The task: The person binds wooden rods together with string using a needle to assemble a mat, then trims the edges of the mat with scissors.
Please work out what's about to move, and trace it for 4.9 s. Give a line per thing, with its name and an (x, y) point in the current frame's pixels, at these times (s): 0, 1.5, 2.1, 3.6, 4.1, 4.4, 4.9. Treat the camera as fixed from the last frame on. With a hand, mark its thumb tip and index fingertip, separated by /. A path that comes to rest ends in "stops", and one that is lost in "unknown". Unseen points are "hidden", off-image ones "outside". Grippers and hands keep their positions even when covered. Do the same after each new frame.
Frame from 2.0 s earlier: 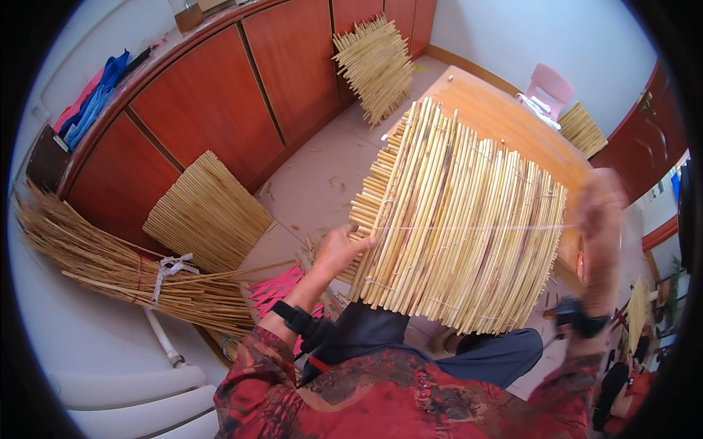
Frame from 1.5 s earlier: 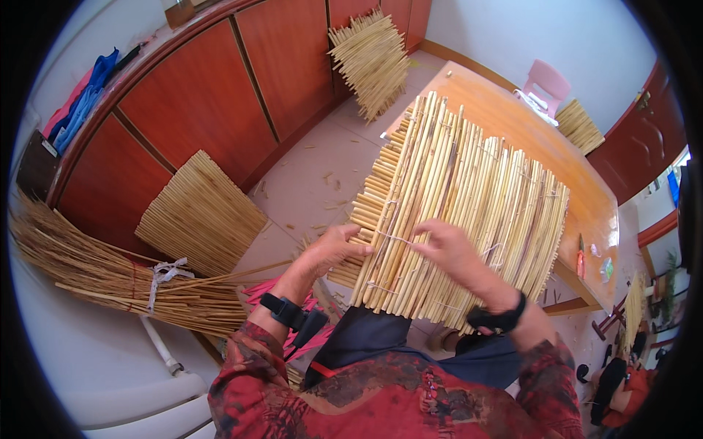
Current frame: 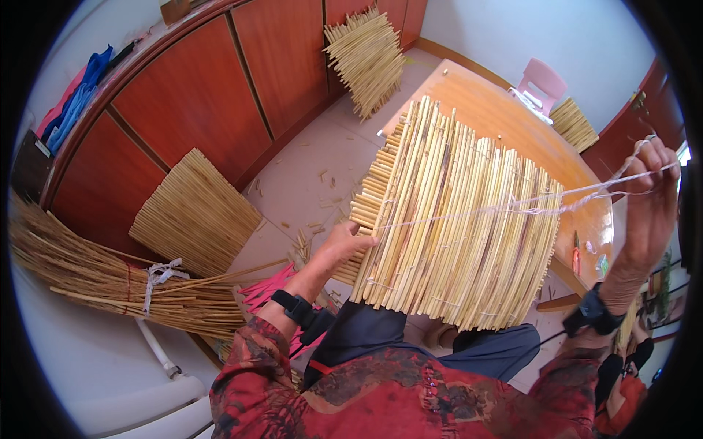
mat of bound wooden rods: (453, 216) (443, 212) (453, 211) (444, 206) (436, 208) (427, 210) (441, 212)
white string with needle: (538, 203) (383, 241) (383, 234) (432, 209) (432, 213) (429, 208) (443, 211)
left hand: (377, 240)/(374, 228) (384, 246)/(380, 233) (382, 244)/(381, 246) (367, 270)/(370, 259) (372, 257)/(376, 250) (382, 250)/(383, 248) (378, 251)/(380, 247)
right hand: (676, 179)/(671, 176) (388, 235)/(392, 245) (387, 227)/(381, 243) (400, 241)/(398, 240) (399, 244)/(394, 237) (406, 240)/(405, 234) (395, 268)/(398, 263)

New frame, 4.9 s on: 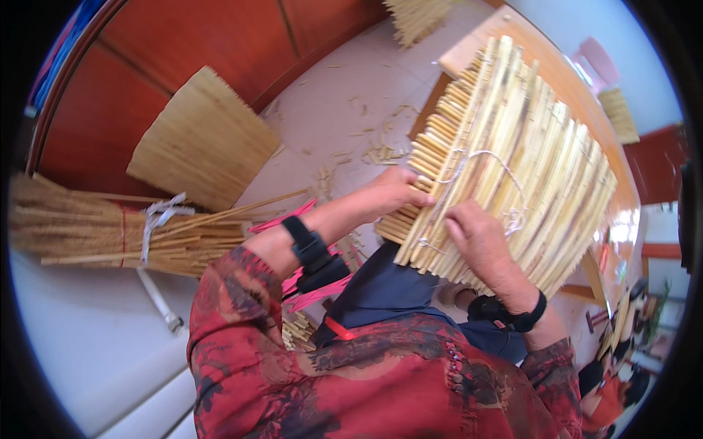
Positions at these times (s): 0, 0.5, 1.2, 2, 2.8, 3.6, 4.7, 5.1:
white string with needle: (505, 170) (502, 186) (502, 186) (491, 222) (585, 323) (551, 324) (573, 259) (595, 228)
left hand: (425, 201)/(424, 195) (385, 184)/(382, 176) (427, 230)/(432, 221) (471, 219)/(471, 215) (481, 150)/(479, 151) (546, 283)/(564, 266) (590, 213)/(585, 210) (596, 210)/(594, 206)
right hand: (443, 226)/(447, 221) (469, 256)/(473, 250) (424, 293)/(422, 288) (511, 252)/(525, 228) (608, 403)/(601, 403) (554, 364)/(546, 361) (595, 328)/(592, 327) (634, 316)/(634, 309)

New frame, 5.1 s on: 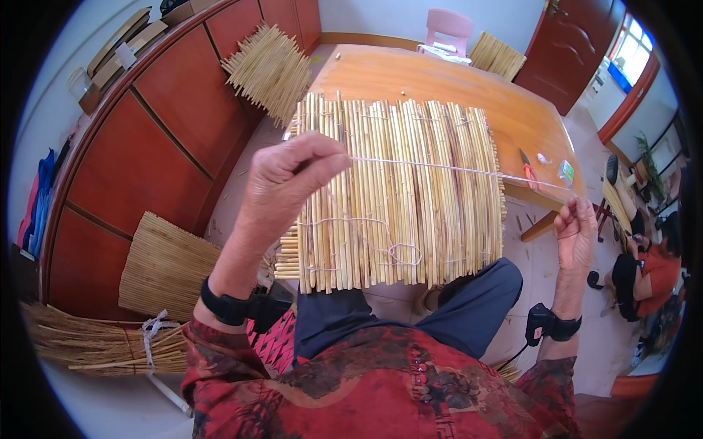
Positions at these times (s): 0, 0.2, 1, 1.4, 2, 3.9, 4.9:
mat of bound wooden rods: (395, 192) (395, 192) (396, 182) (399, 184) (401, 183) (419, 169) (450, 168)
white string with needle: (450, 169) (459, 175) (378, 204) (377, 203) (371, 200) (331, 229) (366, 264)
left hand: (349, 166)/(350, 165) (369, 192)/(369, 188) (303, 261)/(302, 250) (306, 255)/(309, 240) (310, 255)/(315, 239) (318, 251)/(311, 240) (334, 273)/(318, 259)
right hand: (585, 201)/(581, 196) (602, 175)/(597, 165) (331, 231)/(327, 226) (327, 231)/(325, 228) (325, 227)/(325, 226) (331, 231)/(333, 228) (377, 280)/(369, 267)

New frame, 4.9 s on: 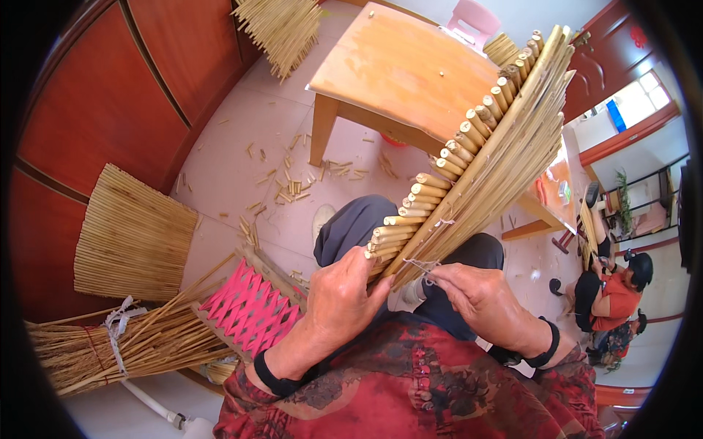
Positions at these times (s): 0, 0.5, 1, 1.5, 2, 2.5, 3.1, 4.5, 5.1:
mat of bound wooden rods: (483, 165) (493, 186) (516, 215) (511, 271) (488, 273) (474, 251) (477, 249) (478, 244) (465, 249)
white string with needle: (423, 267) (420, 287) hidden hidden hidden hidden hidden hidden hidden
left hand: (386, 277)/(374, 261) (389, 290)/(386, 270) (400, 297)/(401, 282) (417, 319)/(427, 303) (419, 322)/(427, 309) (422, 298)/(433, 276) (437, 294)/(443, 274) (435, 296)/(441, 274) (436, 313)/(447, 287)
right hand: (444, 290)/(437, 274) (439, 302)/(435, 289) (443, 304)/(439, 290) (449, 322)/(440, 304) (446, 325)/(435, 317) (441, 302)/(429, 299) (437, 313)/(435, 298) (436, 308)/(433, 289) (434, 313)/(434, 303)

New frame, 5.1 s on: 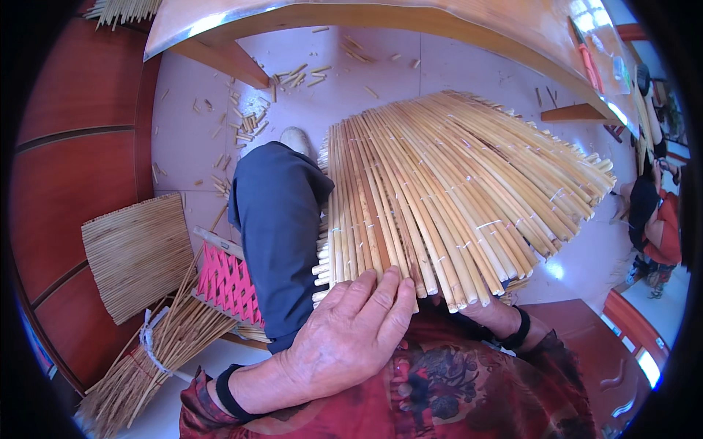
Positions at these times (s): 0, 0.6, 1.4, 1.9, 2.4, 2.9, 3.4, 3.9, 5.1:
mat of bound wooden rods: (450, 198) (463, 190) (484, 181) (487, 183) (482, 175) (482, 172) (488, 181) (482, 238) hidden
left hand: (386, 322)/(404, 283) (391, 311)/(401, 274) (388, 278)/(401, 250) (375, 278)/(392, 254) (374, 273)/(389, 251) (368, 273)/(387, 249) (374, 270)/(385, 246) (363, 324)/(373, 311) unknown
right hand: (429, 269)/(429, 253) (425, 272)/(425, 264) (414, 263)/(406, 260) (413, 250)/(400, 256) (411, 247)/(399, 257) (408, 242)/(392, 248) (423, 239)/(410, 219) (566, 256)/(511, 236) outside

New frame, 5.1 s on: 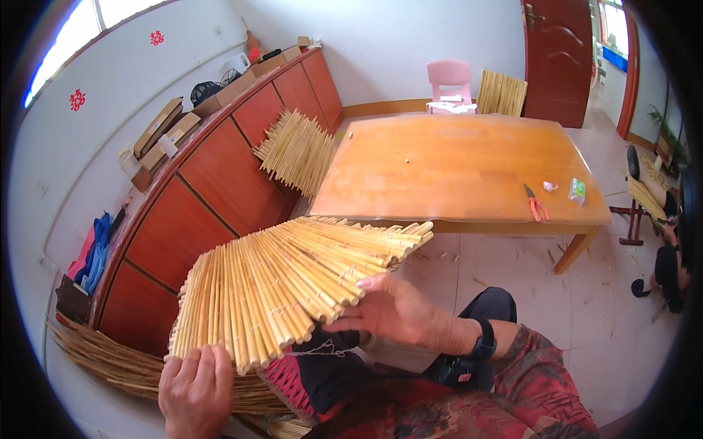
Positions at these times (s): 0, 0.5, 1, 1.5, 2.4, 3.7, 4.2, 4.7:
mat of bound wooden rods: (286, 285) (264, 268) (423, 221) (446, 228) (430, 224) (426, 228) (426, 230) (420, 231)
left hand: (214, 379)/(215, 357) (212, 358)/(208, 340) (373, 296)/(376, 282) (390, 301)/(398, 303) (409, 290)/(411, 287) (397, 289)/(399, 288) (398, 292)/(398, 289) (396, 286)/(397, 283)
right hand: (360, 288)/(336, 288) (365, 265)/(336, 257) (486, 280)/(477, 258) (474, 313)/(463, 312) (418, 283)/(418, 280) (412, 278)/(412, 271) (401, 287)/(402, 283) (401, 281)/(398, 278)

